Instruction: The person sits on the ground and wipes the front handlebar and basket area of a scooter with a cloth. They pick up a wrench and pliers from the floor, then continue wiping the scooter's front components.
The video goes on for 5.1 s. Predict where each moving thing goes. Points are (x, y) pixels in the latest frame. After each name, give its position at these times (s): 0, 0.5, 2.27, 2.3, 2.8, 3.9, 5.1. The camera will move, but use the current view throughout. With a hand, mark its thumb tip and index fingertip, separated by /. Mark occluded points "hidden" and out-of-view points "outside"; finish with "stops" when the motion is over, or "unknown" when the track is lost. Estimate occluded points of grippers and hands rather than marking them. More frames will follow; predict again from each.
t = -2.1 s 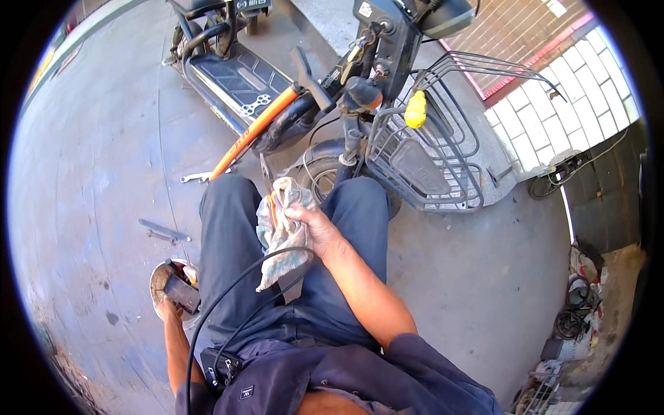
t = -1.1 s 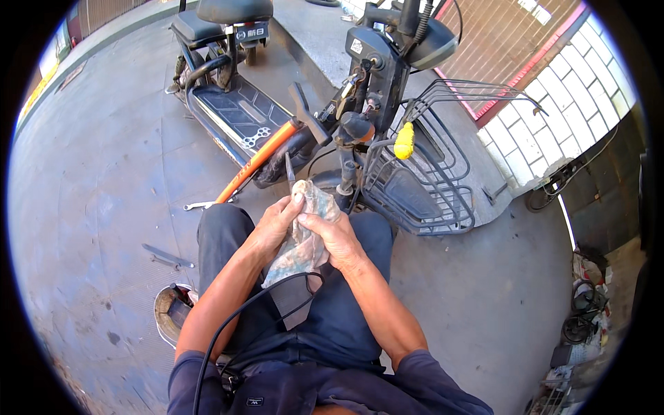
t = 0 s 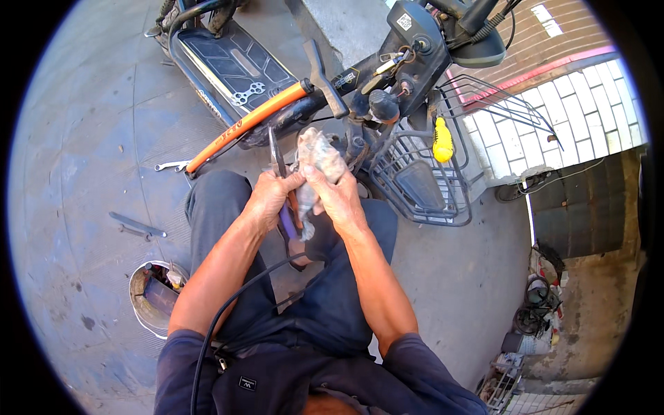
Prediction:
dirty patterned cloth: (317, 171) (311, 172) (323, 190) (323, 191) (336, 108) (420, 32) (438, 53)
pliers with orange and purple handles: (282, 178) (274, 176) (337, 210) (338, 210) (331, 216) (341, 213) (345, 213)
left hand: (304, 175)/(302, 182) (300, 173)/(305, 170) (331, 208)/(316, 175) (332, 209)/(320, 178) (346, 107)/(323, 85) (438, 70)/(443, 70) (422, 54)/(449, 53)
right hand: (308, 168)/(312, 158) (313, 175)/(339, 156) (335, 222)/(335, 194) (334, 223)/(333, 195) (327, 226)/(324, 213) (336, 217)/(335, 217) (345, 223)/(339, 202)

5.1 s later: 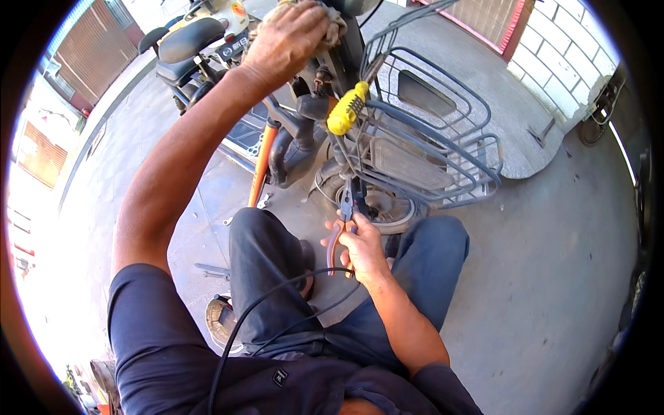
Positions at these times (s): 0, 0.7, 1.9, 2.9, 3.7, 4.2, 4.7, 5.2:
dirty patterned cloth: (324, 26) (300, 42) (255, 13) (303, 9) (319, 23) (303, 8) (247, 48) (301, 78)
left hand: (315, 39)/(329, 17) (338, 93)/(352, 81) (235, 1)/outside (309, 19)/outside (318, 32)/(316, 5) (300, 10)/(292, 3) (227, 32)/(215, 25) (305, 83)/(301, 70)

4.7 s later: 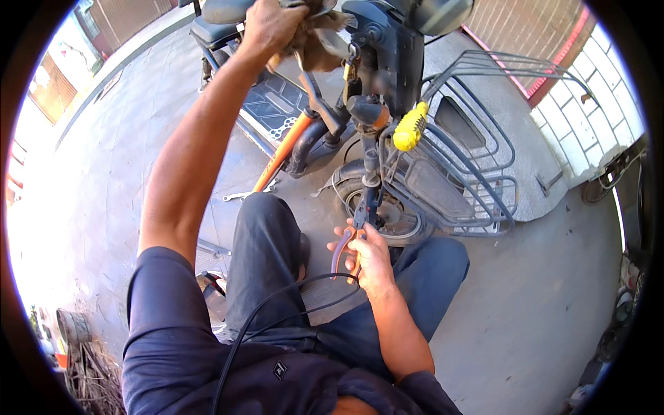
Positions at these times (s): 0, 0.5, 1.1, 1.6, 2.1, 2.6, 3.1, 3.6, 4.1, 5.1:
dirty patterned cloth: (313, 31) (351, 76) (294, 122) (333, 226) (333, 232) (337, 220) (326, 27) outside (297, 201) (261, 238)
pliers with orange and purple handles: (354, 233) (352, 236) (357, 229) (358, 237) (351, 237) (358, 236) (358, 234) (355, 228) (355, 228) (357, 255)
left hand: (300, 8)/outside (356, 83)/(355, 68) (273, 113)/(281, 114) (331, 221)/(332, 215) (323, 207)/(333, 206) (327, 216)/(336, 212) (305, 31)/(299, 17) outside (284, 189)/(286, 186) (260, 237)/(258, 237)
right hand: (352, 237)/(348, 221) (350, 243)/(347, 225) (355, 232)/(358, 213) (353, 229)/(351, 225) (331, 230)/(335, 217) (351, 220)/(348, 212) (363, 216)/(360, 217) (360, 212)/(357, 212) (357, 221)/(357, 219) (356, 247)/(356, 250)

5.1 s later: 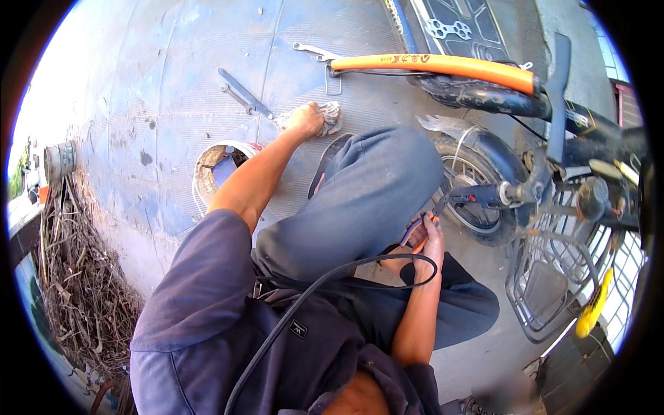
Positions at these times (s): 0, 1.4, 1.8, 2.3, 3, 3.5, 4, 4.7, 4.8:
pliers with orange and purple handles: (423, 223) hidden hidden hidden hidden (400, 132) (407, 141) hidden hidden
pair of silver ring wrenches: (316, 52) (344, 54) (335, 44) (314, 65) (405, 139) (387, 145) (395, 153) (424, 141) (422, 142)
dark open-end wrench: (238, 100) (238, 100) (238, 100) (238, 100) (238, 100) (238, 100) (231, 91) (249, 78) (292, 76)
left hand: (318, 116)/(314, 111) (330, 61)/(326, 56) (320, 57)/(314, 56) (315, 85)/(314, 92) (387, 160)/(382, 157) (277, 96)/(276, 103) (249, 105)/(246, 107) (254, 87)/(252, 91) (289, 89)/(286, 91)
right hand: (429, 215)/(425, 215) (411, 219)/(407, 215) (410, 216)/(404, 213) (416, 202)/(408, 201) (392, 152)/(385, 158) (390, 145)/(393, 140) (392, 160)/(396, 153) (399, 164)/(401, 161) (395, 162)/(398, 160)

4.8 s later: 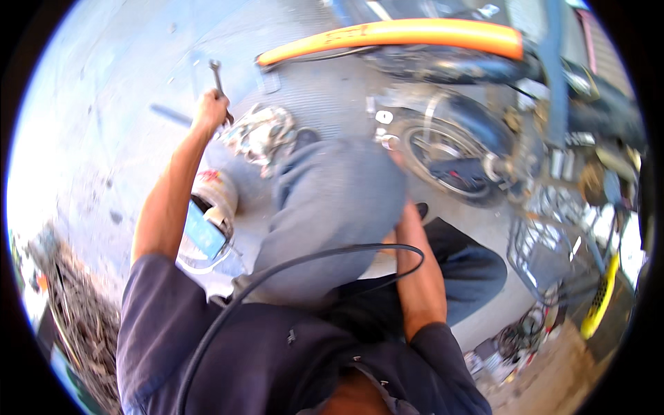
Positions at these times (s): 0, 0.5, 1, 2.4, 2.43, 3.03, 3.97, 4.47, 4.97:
dirty patterned cloth: (259, 135) (259, 135) (261, 125) (512, 219) (509, 216) (450, 217) (393, 200) (377, 250) (358, 302)
pliers with orange and purple handles: hidden hidden (367, 144) (427, 247) (427, 248) (451, 283) (457, 278) (452, 299) (419, 326)
pair of silver ring wrenches: (385, 127) (366, 133) (369, 142) (429, 258) (429, 260) (443, 279) (455, 277) (454, 297) (423, 316)
dark open-end wrench: (221, 91) hidden hidden hidden hidden (454, 342) (516, 302) (494, 320) (472, 334)
left hand: (226, 102)/(224, 104) (318, 158)/(314, 154) (306, 148)/(300, 141) (559, 179)/(557, 155) (541, 177)/(542, 152) (467, 197)/(461, 164) (422, 188)/(427, 168) (390, 203)/(390, 188) (401, 296)/(385, 278)
right hand: (360, 151)/(363, 147) (350, 145)/(348, 144) (358, 155)/(367, 152) (413, 259)/(417, 251) (413, 260)/(416, 255) (462, 276)/(454, 271) (467, 271)/(458, 265) (463, 287)/(454, 283) (435, 315)/(423, 311)

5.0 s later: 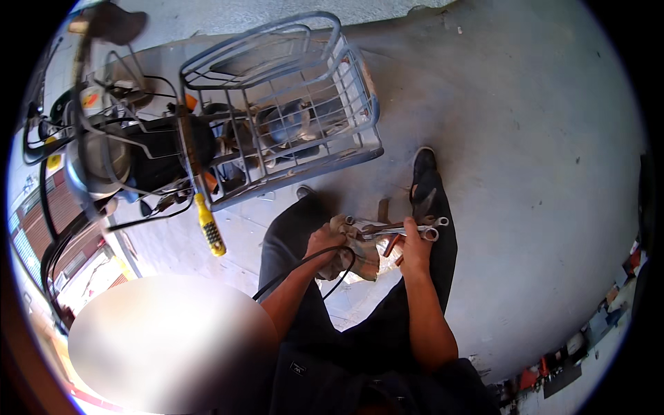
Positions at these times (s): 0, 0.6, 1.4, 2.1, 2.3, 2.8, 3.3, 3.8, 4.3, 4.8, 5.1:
dirty patterned cloth: (351, 251) (390, 256) (442, 74) outside outside outside outside outside (250, 14) (226, 43) (202, 47)
pliers with orange and purple handles: (405, 238) (503, 219) (603, 94) hidden hidden hidden outside outside outside (202, 0) (187, 3)
pair of silver ring wrenches: (399, 228) (488, 216) (589, 89) hidden hidden hidden outside outside outside outside (192, 2)
dark open-end wrench: (392, 229) (486, 218) (589, 93) hidden hidden hidden outside outside hidden hidden hidden
left hand: (344, 236)/(334, 233) (376, 240)/(357, 228) (436, 77)/(402, 83) (366, 7)/(334, 8) (315, 1)/(291, 18) outside/(271, 14) outside outside/(251, 4) (247, 21)/(253, 29) (220, 50)/(224, 58) (192, 54)/(197, 63)
right hand: (409, 220)/(409, 220) (505, 208)/(497, 210) (596, 75)/(593, 87) unknown

